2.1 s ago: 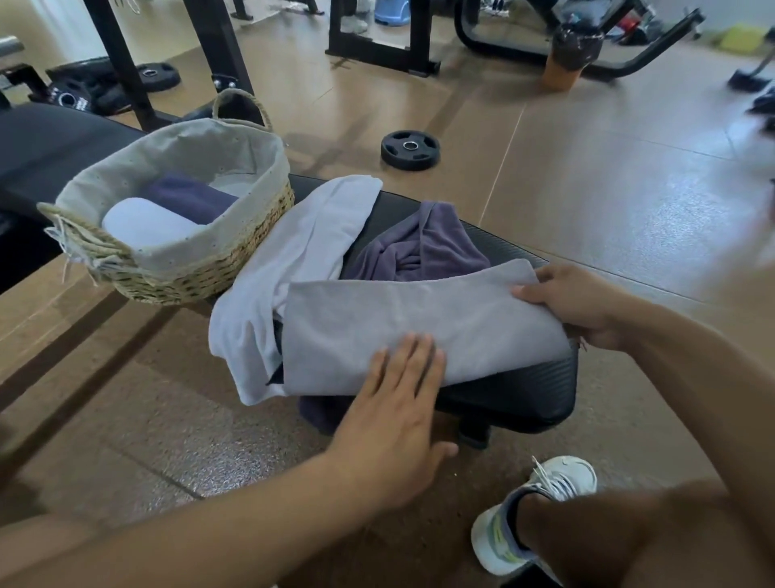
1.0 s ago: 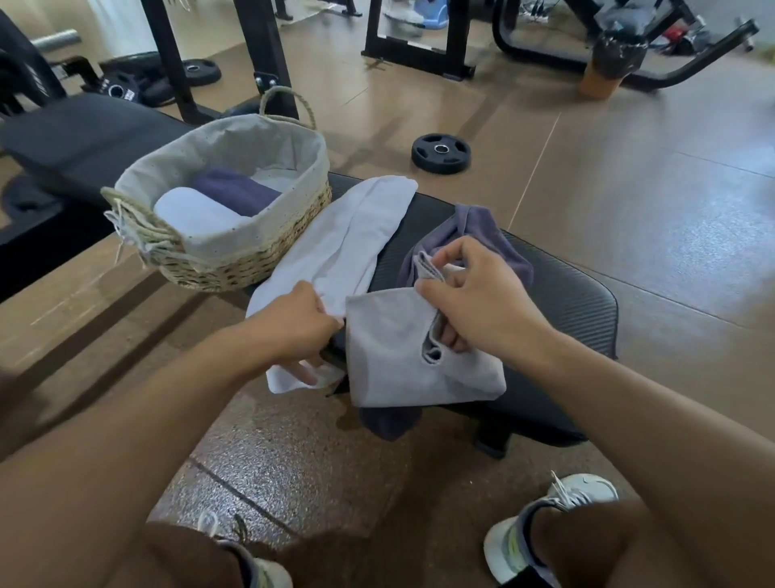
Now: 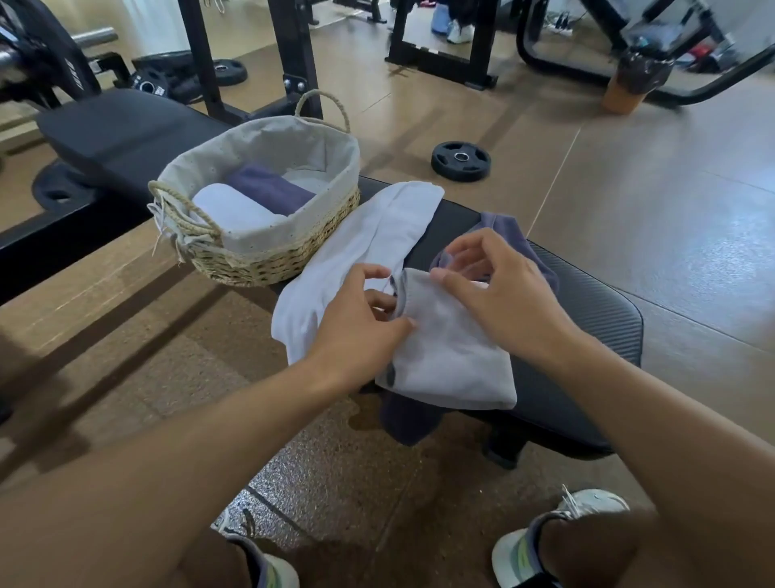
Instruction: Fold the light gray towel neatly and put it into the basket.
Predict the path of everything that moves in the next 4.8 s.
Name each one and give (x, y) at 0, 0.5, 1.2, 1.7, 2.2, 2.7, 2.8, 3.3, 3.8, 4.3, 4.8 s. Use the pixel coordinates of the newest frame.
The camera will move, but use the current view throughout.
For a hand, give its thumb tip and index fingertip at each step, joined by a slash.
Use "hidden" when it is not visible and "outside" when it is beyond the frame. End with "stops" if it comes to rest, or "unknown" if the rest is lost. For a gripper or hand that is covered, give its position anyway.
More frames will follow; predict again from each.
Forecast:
light gray towel: (448, 346) (506, 380) (511, 382) (466, 345) (501, 349) (490, 332) (489, 332) (491, 345) (489, 346) (481, 329) (493, 346)
left hand: (412, 317)/(391, 273) (484, 378)/(474, 296) (469, 342)/(474, 308) (419, 284)/(428, 265) (466, 337)/(464, 311) (445, 317)/(453, 293) (445, 317)/(449, 293) (424, 322)/(449, 320) (451, 393)/(469, 315) (458, 327)/(458, 307) (489, 334)/(469, 305)
right hand: (433, 271)/(444, 252) (503, 344)/(515, 311) (513, 362)/(519, 343) (472, 308)/(480, 296) (515, 323)/(517, 300) (530, 318)/(502, 291) (528, 318)/(506, 295) (562, 335)/(526, 316) (512, 396)/(505, 313) (488, 368)/(483, 297) (500, 355)/(481, 305)

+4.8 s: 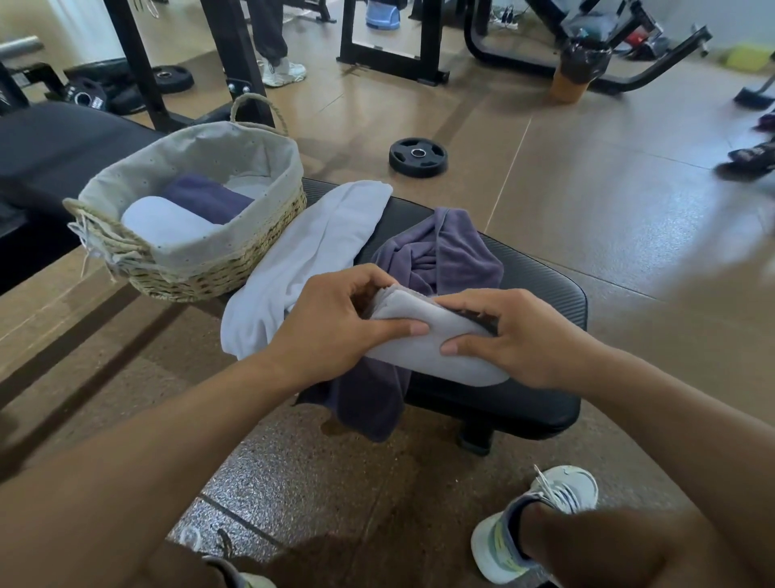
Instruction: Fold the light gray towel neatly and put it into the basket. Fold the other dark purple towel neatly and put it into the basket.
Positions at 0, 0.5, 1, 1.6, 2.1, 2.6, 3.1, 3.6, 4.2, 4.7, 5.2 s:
light gray towel: (434, 339) (388, 318) (270, 251) (234, 163) (236, 175) (235, 180) (243, 173) stops
dark purple towel: (430, 267) (430, 267) (430, 267) (430, 267) (430, 267) (430, 267) (430, 267) (402, 309) (391, 322) (401, 318) (435, 331)
left hand: (426, 328)/(408, 301) (370, 267)/(361, 279) (206, 190)/(206, 182) (192, 205)/(158, 168) (204, 208)/(190, 198) (201, 212)/(190, 205) (241, 201)/(230, 179) (374, 336)/(360, 324) (360, 275)/(365, 273) (330, 255)/(313, 263) (385, 294)/(389, 288)
right hand: (443, 348)/(421, 300) (397, 326)/(378, 266) (287, 239)/(264, 202) (237, 135)/(243, 138) (239, 162)/(234, 153) (270, 199)/(238, 167) (313, 221)/(308, 203) (427, 358)/(411, 318) (429, 284)/(429, 280) (455, 334)/(491, 329) (450, 277)/(460, 302)

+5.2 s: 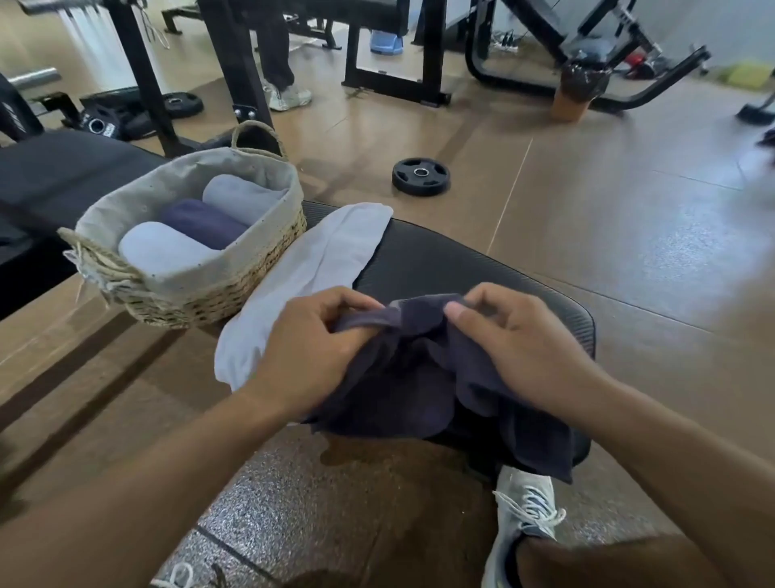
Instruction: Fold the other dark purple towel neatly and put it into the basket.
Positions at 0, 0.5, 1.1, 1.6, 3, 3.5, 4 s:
dark purple towel: (430, 370) (413, 388) (392, 350) (399, 369) (406, 384) (410, 383) (386, 378)
left hand: (380, 324)/(385, 318) (370, 312)/(370, 299) (361, 276)/(336, 284) (396, 321)/(413, 319) (393, 327)/(405, 344) (400, 342)/(397, 345) (354, 283)/(349, 301)
right hand: (448, 307)/(459, 333) (417, 354)/(410, 325) (489, 273)/(483, 249) (422, 352)/(432, 336) (403, 336)/(407, 341) (407, 334)/(411, 336) (403, 352)/(422, 351)

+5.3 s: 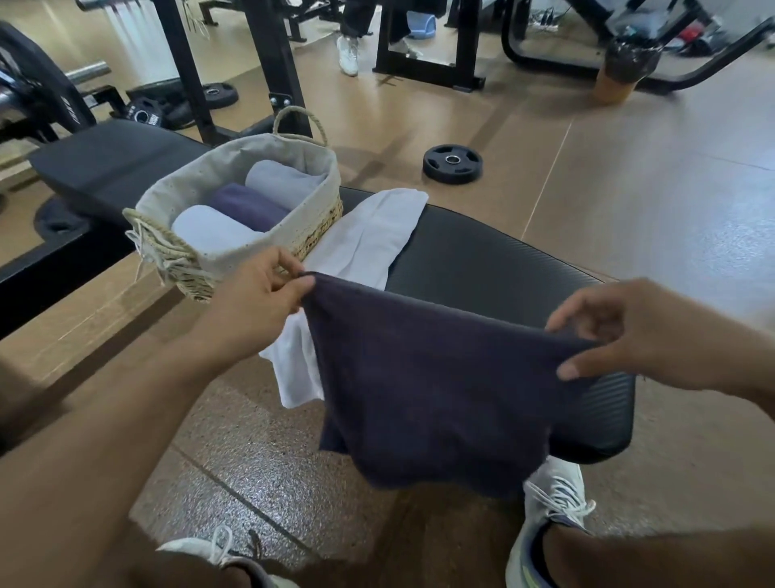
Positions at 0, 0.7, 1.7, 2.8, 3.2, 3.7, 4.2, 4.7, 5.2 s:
dark purple towel: (436, 382) (481, 383) (477, 366) (456, 404) (445, 397) (448, 371) (393, 418) (366, 483) (437, 428)
left hand: (318, 276)/(307, 280) (349, 296)/(339, 301) (390, 275)/(387, 279) (479, 331)/(461, 327) (457, 327)/(443, 318) (423, 295)/(409, 294) (440, 316)/(405, 342) (424, 427)/(445, 382) (414, 367)/(415, 316)
right hand: (559, 383)/(546, 339) (611, 336)/(608, 334) (522, 319)/(529, 316) (460, 340)/(471, 332) (473, 366)/(489, 341) (500, 343)/(511, 304) (406, 505)/(406, 453) (430, 459)/(405, 393) (443, 432)/(467, 397)

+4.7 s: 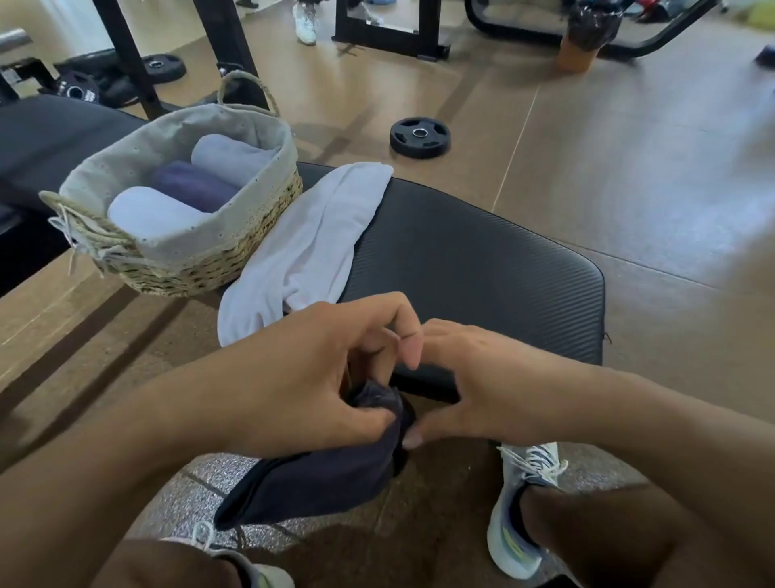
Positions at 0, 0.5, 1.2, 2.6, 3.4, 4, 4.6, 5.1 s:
dark purple towel: (333, 473) (404, 409) (441, 330) (405, 329) (412, 328) (413, 323) (411, 329) (412, 330)
left hand: (391, 410)/(409, 361) (374, 347)/(373, 293) (336, 270)/(320, 235) (301, 290)/(292, 278) (298, 306)/(293, 287) (292, 286)/(287, 288) (285, 287)/(281, 293) (283, 283)/(282, 285)
right hand: (401, 441)/(372, 375) (413, 412)/(436, 374) (532, 317)/(522, 305) (511, 345)/(545, 337) (565, 293)/(553, 298) (490, 241)/(505, 239) (472, 260)/(484, 261) (487, 277)/(485, 275)

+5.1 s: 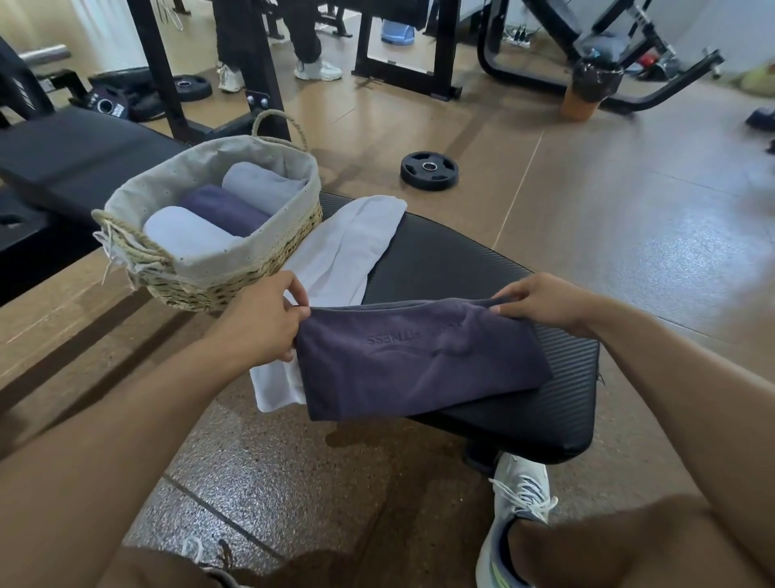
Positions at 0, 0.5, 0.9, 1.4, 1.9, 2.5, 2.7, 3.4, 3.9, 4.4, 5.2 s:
dark purple towel: (418, 358) (428, 351) (426, 361) (423, 361) (425, 357) (426, 355) (427, 352) (424, 353) (420, 353) (420, 324) (445, 342)
left hand: (301, 306)/(301, 308) (304, 304)/(303, 308) (302, 311)/(305, 315) (308, 315)/(310, 314) (308, 316)/(310, 315) (312, 315)/(313, 314) (312, 315)/(313, 315) (308, 315)/(309, 316) (305, 318)/(304, 313) (317, 285)/(310, 284) (336, 289)/(335, 301)
right hand: (491, 313)/(488, 310) (530, 279)/(528, 288) (514, 319)/(523, 331) (504, 299)/(527, 325) (519, 299)/(519, 304) (512, 274)/(519, 284) (505, 283)/(512, 271) (499, 308)/(513, 303) (485, 292)/(493, 286) (534, 268)/(525, 265) (547, 284)/(554, 300)

